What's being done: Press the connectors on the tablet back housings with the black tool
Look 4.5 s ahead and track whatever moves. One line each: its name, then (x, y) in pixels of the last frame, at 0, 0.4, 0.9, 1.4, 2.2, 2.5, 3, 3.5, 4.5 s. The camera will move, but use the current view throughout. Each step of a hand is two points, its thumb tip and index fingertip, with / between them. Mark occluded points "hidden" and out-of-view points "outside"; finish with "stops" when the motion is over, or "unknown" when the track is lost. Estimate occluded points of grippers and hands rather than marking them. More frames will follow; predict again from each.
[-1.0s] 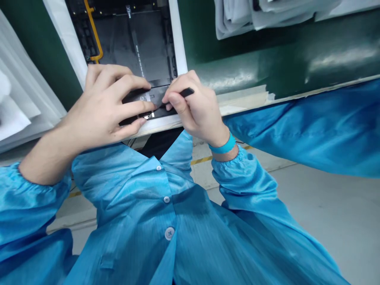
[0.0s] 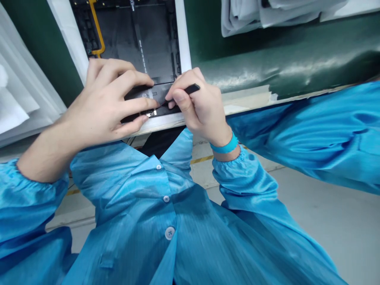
black pressing tool: (186, 91) (186, 93) (185, 109) (177, 96) (186, 88) (185, 89) (180, 105) (188, 91) (188, 87)
right hand: (171, 95)/(167, 105) (172, 95)/(167, 106) (169, 112)/(163, 114) (160, 99)/(160, 108) (170, 94)/(168, 107) (167, 96)/(167, 106) (163, 106)/(165, 108) (172, 93)/(169, 107) (173, 85)/(165, 104)

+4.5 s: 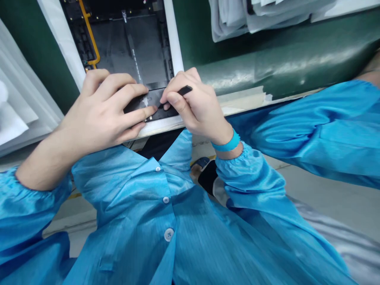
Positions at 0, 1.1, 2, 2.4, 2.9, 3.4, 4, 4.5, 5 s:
black pressing tool: (180, 93) (198, 72) (194, 77) (191, 82) (189, 86) (189, 83) (190, 84) (183, 91) (187, 86)
left hand: (142, 124)/(155, 112) (148, 122)/(163, 106) (145, 114)/(161, 100) (146, 121)/(164, 103) (148, 120)/(162, 98) (145, 121)/(160, 109) (147, 120)/(161, 107) (147, 120)/(162, 103) (147, 122)/(157, 106)
right hand: (165, 92)/(160, 109) (188, 67)/(174, 93) (187, 72)/(174, 96) (182, 79)/(167, 98) (181, 82)/(168, 98) (180, 83)/(164, 98) (179, 82)/(169, 100) (175, 91)/(166, 102) (177, 85)/(167, 102)

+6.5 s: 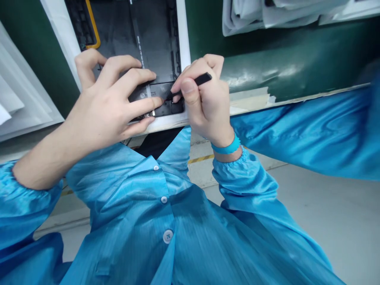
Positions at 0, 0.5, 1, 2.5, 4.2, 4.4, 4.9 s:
black pressing tool: (197, 82) (195, 82) (186, 94) (194, 83) (217, 87) (220, 86) (213, 76)
tablet back housing on white sheet: (129, 33) (129, 33) (129, 33) (129, 33) (144, 37) outside hidden
left hand: (153, 118)/(154, 112) (153, 121)/(155, 108) (155, 119)/(157, 109) (154, 120)/(154, 99) outside unknown
right hand: (183, 84)/(171, 99) (180, 82)/(171, 100) (174, 93)/(166, 102) (181, 80)/(170, 100) (255, 40)/(212, 77) (251, 50)/(216, 81) (230, 53)/(201, 86)

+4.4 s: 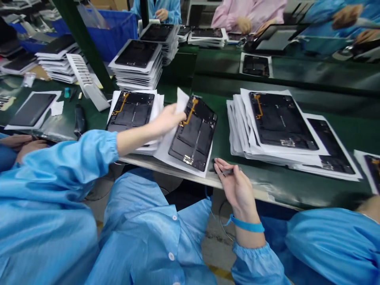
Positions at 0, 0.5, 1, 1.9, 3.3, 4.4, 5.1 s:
black pressing tool: (226, 171) (222, 166) (168, 126) (212, 158) (328, 181) (216, 178) (213, 154)
tablet back housing on white sheet: (194, 133) (129, 113) (131, 113) (140, 104) stops
tablet back housing on white sheet: (281, 120) (281, 120) (281, 120) (281, 120) (262, 130) (190, 144) (186, 139)
left hand: (180, 117)/(184, 113) (115, 104)/(117, 88) (115, 109)/(116, 110) (180, 84)/(179, 78) (245, 106)/(231, 107) (171, 168)/(168, 168) (189, 170)/(190, 165)
right hand: (236, 163)/(225, 169) (227, 161)/(217, 168) (157, 125)/(165, 133) (203, 150)/(199, 160) (301, 159)/(308, 182) (200, 176)/(210, 179) (206, 150)/(202, 160)

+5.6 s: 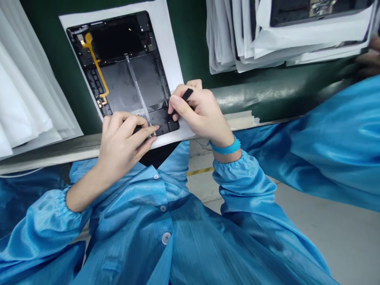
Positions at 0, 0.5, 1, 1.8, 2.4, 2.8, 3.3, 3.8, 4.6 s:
black pressing tool: (185, 97) (191, 103) (191, 110) (179, 120) (178, 122) (172, 118) stops
left hand: (150, 136)/(156, 129) (149, 136)/(158, 131) (150, 137)/(158, 131) (144, 143)/(150, 132) (145, 143)/(148, 131) (146, 144)/(146, 132) (147, 142)/(147, 133) (143, 143)/(148, 132) (143, 139)/(149, 131)
right hand: (167, 97)/(169, 114) (177, 100)/(172, 116) (180, 105)/(176, 119) (164, 121)/(162, 128) (163, 124)/(163, 130) (158, 123)/(157, 128) (157, 119)/(157, 128) (162, 122)/(162, 128) (161, 122)/(158, 128)

